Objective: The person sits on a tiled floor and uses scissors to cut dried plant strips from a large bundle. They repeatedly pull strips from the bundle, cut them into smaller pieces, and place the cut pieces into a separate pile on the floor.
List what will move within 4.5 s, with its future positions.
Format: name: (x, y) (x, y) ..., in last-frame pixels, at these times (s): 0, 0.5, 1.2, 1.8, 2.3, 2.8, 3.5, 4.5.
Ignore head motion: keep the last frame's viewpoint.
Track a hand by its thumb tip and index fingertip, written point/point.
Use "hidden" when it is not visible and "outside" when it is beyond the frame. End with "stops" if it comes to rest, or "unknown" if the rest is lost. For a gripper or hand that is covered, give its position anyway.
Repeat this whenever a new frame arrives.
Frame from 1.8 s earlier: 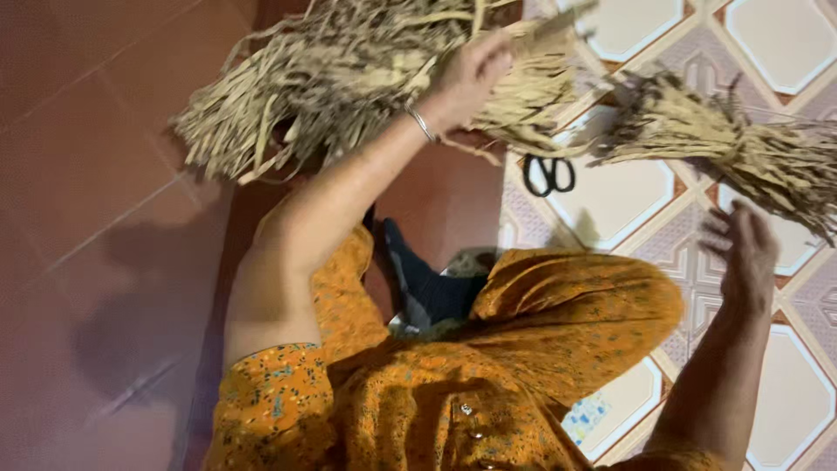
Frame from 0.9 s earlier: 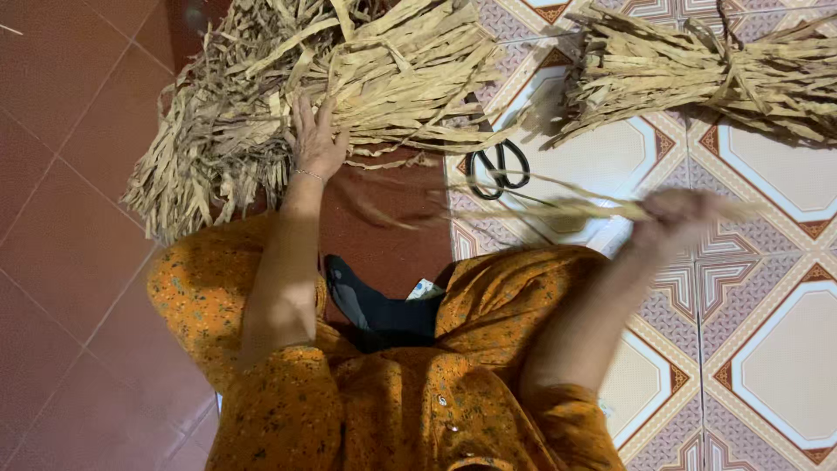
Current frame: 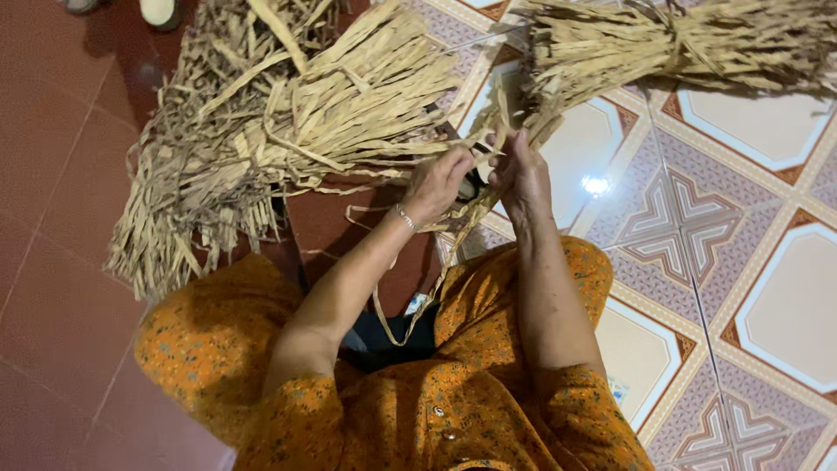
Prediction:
handful of dried plant strips: (490, 196) (515, 192) (525, 215) (502, 203) (611, 234) (519, 224) (454, 197) (452, 194)
left hand: (470, 157)/(469, 160) (434, 202)/(431, 215) (438, 157)/(442, 138) (480, 189)/(475, 178) (388, 182)/(379, 141) (412, 132)/(413, 116) (437, 137)/(435, 135) (461, 137)/(454, 121)
right hand: (523, 128)/(499, 128) (621, 137)/(602, 141) (555, 137)/(541, 143) (541, 143)/(524, 145) (759, 196)/(737, 209) (534, 147)/(522, 155) (455, 136)/(457, 136) (448, 146)/(454, 137)

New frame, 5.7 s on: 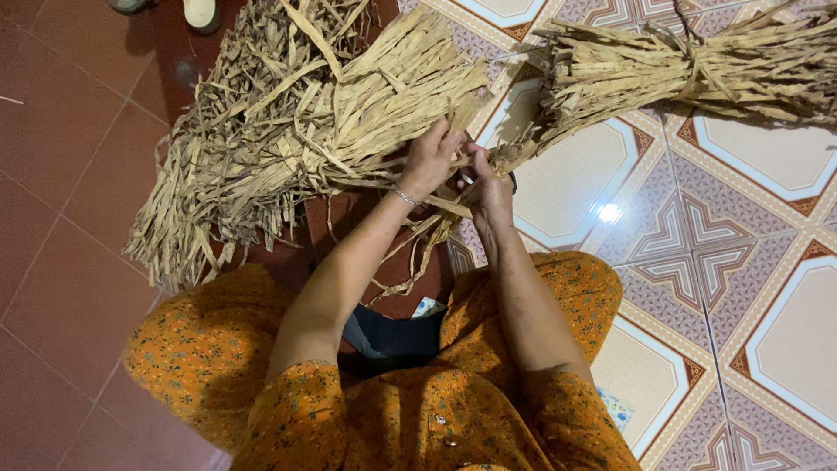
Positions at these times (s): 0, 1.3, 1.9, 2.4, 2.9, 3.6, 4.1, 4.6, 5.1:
handful of dried plant strips: (464, 196) (455, 197) (457, 187) (489, 171) (565, 190) (688, 251) (668, 242) (545, 170) (591, 173)
left hand: (462, 128)/(464, 131) (447, 197)/(442, 193) (393, 177)/(403, 149) (298, 169)/(307, 131) (294, 145)/(285, 116) (338, 159)/(337, 126) (482, 185)/(490, 180) (518, 137)/(520, 123) (325, 175)/(318, 130)
right hand: (478, 144)/(464, 143) (481, 141)/(466, 143) (489, 136)/(468, 143) (602, 130)/(585, 145) (733, 157)/(708, 185) (830, 241)/outside (686, 156)/(689, 160) (531, 105)/(532, 97) (661, 118)/(661, 129)

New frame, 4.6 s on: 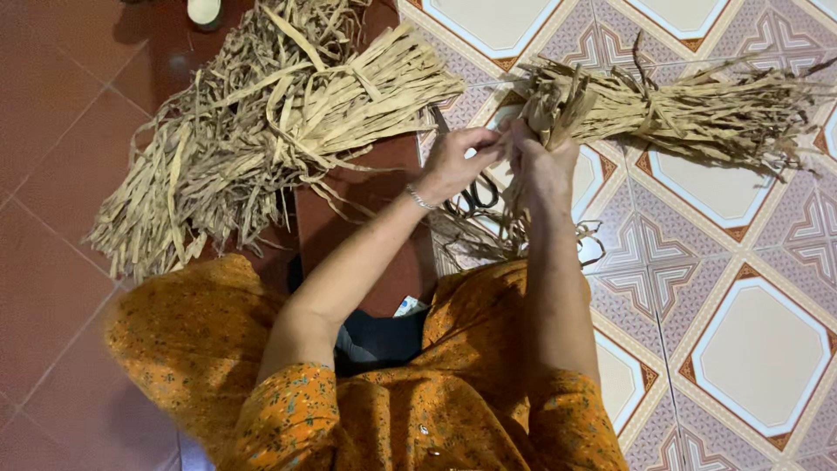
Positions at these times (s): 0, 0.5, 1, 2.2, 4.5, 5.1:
handful of dried plant strips: (526, 183) (563, 192) (602, 171) (436, 169) (499, 132) (462, 213)
smaller tied bundle of dried strips: (651, 110) (651, 110) (651, 110) (727, 129) (675, 181) (675, 181)
left hand: (504, 153)/(505, 141) (315, 179)/(313, 135) (482, 188)/(479, 94) (462, 184)/(466, 170) (386, 26)/(405, 41) (438, 239)/(430, 214)
right hand: (517, 125)/(518, 119) (622, 149)/(622, 158) (613, 116)/(609, 116) (645, 119)/(616, 98) (541, 190)/(547, 182) (516, 203)/(512, 201)

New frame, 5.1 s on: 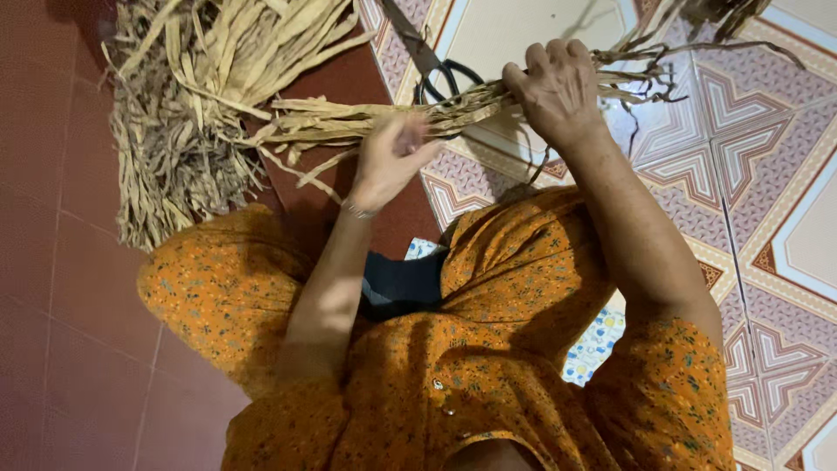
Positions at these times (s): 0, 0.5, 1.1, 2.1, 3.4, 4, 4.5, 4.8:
black-handled scissors: (430, 68) (430, 68) (433, 69) (452, 140) (483, 156) (498, 132) (537, 129) (474, 136)
handful of dried plant strips: (458, 110) (453, 98) (397, 74) (378, 50) (349, 62) (362, 70) (374, 66) (385, 69)
left hand: (437, 150)/(420, 122) (454, 104)/(448, 104) (431, 57)/(428, 70) (400, 38)/(395, 41) (373, 54)/(365, 58) (377, 60)/(375, 85) (387, 63)/(384, 91) (401, 75)/(390, 94)
right hand: (526, 76)/(520, 75) (651, 37)/(646, 4) (452, 127)/(443, 114) (430, 169)/(444, 144) (498, 163)/(462, 155) (505, 132)/(477, 134) (525, 142)/(523, 127) (473, 163)/(494, 127)

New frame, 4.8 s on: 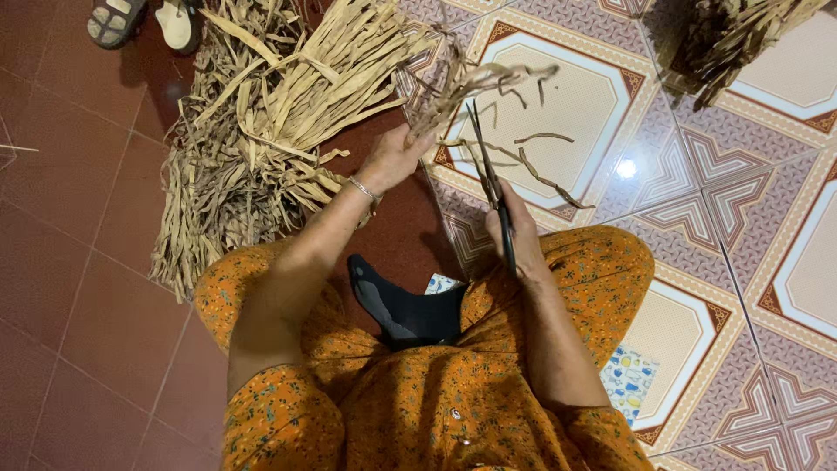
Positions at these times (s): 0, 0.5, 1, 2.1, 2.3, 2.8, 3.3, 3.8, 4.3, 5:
black-handled scissors: (494, 186) (506, 179) (494, 187) (513, 183) (515, 175) (546, 173) (541, 165) (530, 169) (560, 149) (526, 181)
handful of dried plant strips: (416, 131) (430, 144) (418, 136) (395, 146) (406, 158) (411, 148) (424, 160) (422, 152) (403, 139) (411, 139)
left hand: (430, 136)/(419, 152) (444, 152)/(432, 158) (423, 137)/(426, 137) (398, 147)/(397, 156) (405, 155)/(403, 165) (416, 155)/(418, 156) (430, 169)/(431, 158) (428, 161)/(422, 151) (403, 118)/(413, 122) (411, 121)/(415, 133)
right hand: (493, 210)/(511, 180) (513, 189)/(488, 188) (503, 194)/(482, 189) (535, 194)/(497, 176) (538, 181)/(494, 174) (549, 183)/(528, 175) (521, 197)/(552, 154) (520, 177)/(533, 170) (544, 175)/(550, 151) (505, 213)/(524, 183)

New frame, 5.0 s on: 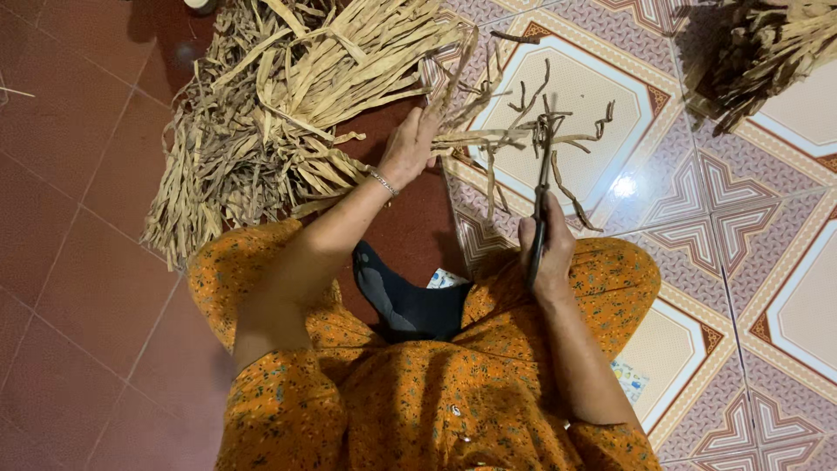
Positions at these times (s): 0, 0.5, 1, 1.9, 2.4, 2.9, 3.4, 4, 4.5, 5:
black-handled scissors: (543, 190) (503, 170) (529, 167) (523, 175) (482, 181) (478, 182) (544, 168) (498, 172) (488, 184) (536, 172)
handful of dried plant strips: (429, 133) (444, 146) (434, 136) (411, 120) (421, 124) (424, 128) (427, 126) (439, 146) (435, 140) (422, 124)
left hand: (432, 115)/(434, 128) (450, 136)/(440, 138) (438, 125)/(434, 135) (413, 104)/(418, 115) (431, 115)/(432, 110) (439, 127)/(434, 121) (427, 108)/(440, 137) (440, 124)/(443, 156) (430, 119)/(448, 125) (436, 132)/(430, 134)
right hand: (519, 219)/(539, 191) (487, 191)/(507, 167) (518, 186)/(519, 174) (513, 190)/(526, 176) (479, 204)/(489, 170) (480, 205)/(493, 173) (523, 172)/(545, 157) (489, 202)/(509, 168) (482, 208)/(493, 178) (515, 178)/(538, 163)

